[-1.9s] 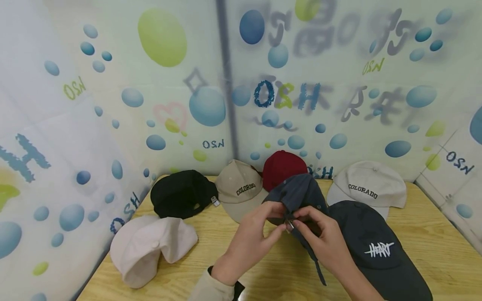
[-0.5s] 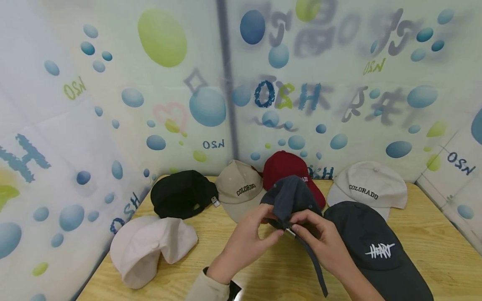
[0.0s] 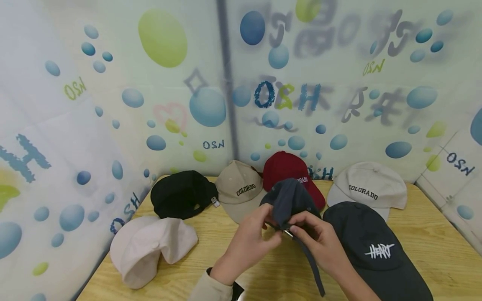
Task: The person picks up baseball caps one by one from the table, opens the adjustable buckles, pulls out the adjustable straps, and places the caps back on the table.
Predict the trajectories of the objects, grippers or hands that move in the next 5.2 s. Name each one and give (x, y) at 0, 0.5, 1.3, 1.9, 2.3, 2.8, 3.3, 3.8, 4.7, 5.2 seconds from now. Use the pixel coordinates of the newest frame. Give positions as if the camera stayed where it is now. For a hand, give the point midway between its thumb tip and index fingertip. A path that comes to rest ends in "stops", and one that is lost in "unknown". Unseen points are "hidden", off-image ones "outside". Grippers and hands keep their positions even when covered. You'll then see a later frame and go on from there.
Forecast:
left hand: (277, 224) (266, 220) (276, 225) (276, 227) (271, 223) (267, 220) (274, 223) (278, 223) stops

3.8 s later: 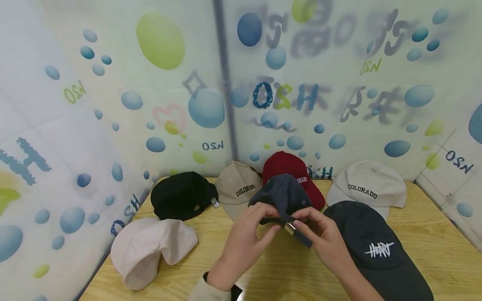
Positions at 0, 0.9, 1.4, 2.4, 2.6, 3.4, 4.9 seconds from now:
left hand: (277, 223) (280, 222) (278, 223) (271, 221) (269, 220) (271, 222) (260, 219)

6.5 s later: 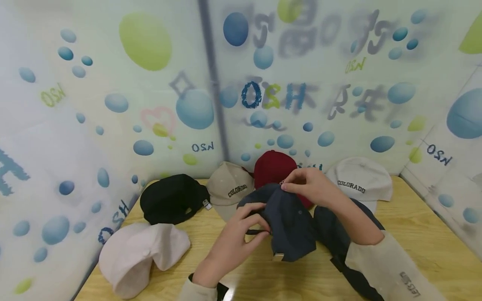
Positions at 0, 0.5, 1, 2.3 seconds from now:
navy baseball cap with small white lettering: (283, 221) (299, 191) (327, 183) (388, 195)
right hand: (280, 187) (309, 161) (337, 155) (405, 178)

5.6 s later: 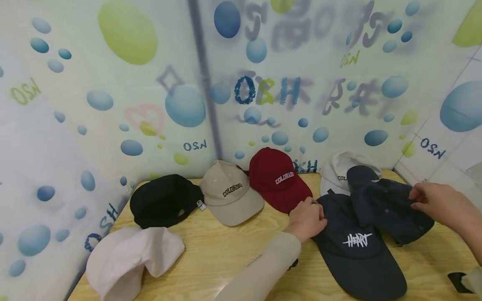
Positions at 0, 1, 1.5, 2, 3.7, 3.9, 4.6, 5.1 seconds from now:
dark gray HEART baseball cap: (356, 243) (329, 243) (312, 235) (296, 226) (279, 225) (281, 227) (273, 226) (281, 216)
left hand: (319, 223) (294, 223) (286, 208) (283, 194) (261, 184) (259, 183) (254, 185) (246, 176)

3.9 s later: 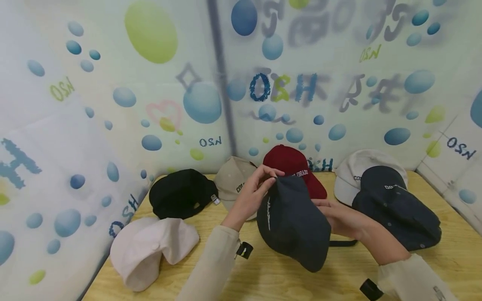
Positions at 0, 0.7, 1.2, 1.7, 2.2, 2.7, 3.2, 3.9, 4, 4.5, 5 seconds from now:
dark gray HEART baseball cap: (293, 221) (285, 220) (292, 210) (298, 206) (291, 200) (301, 213) (296, 220) (293, 232) (291, 229) (289, 190) (289, 190)
left hand: (272, 179) (267, 181) (259, 171) (286, 176) (286, 182) (286, 191) (283, 196) (283, 200) (282, 199) (279, 188) (276, 196)

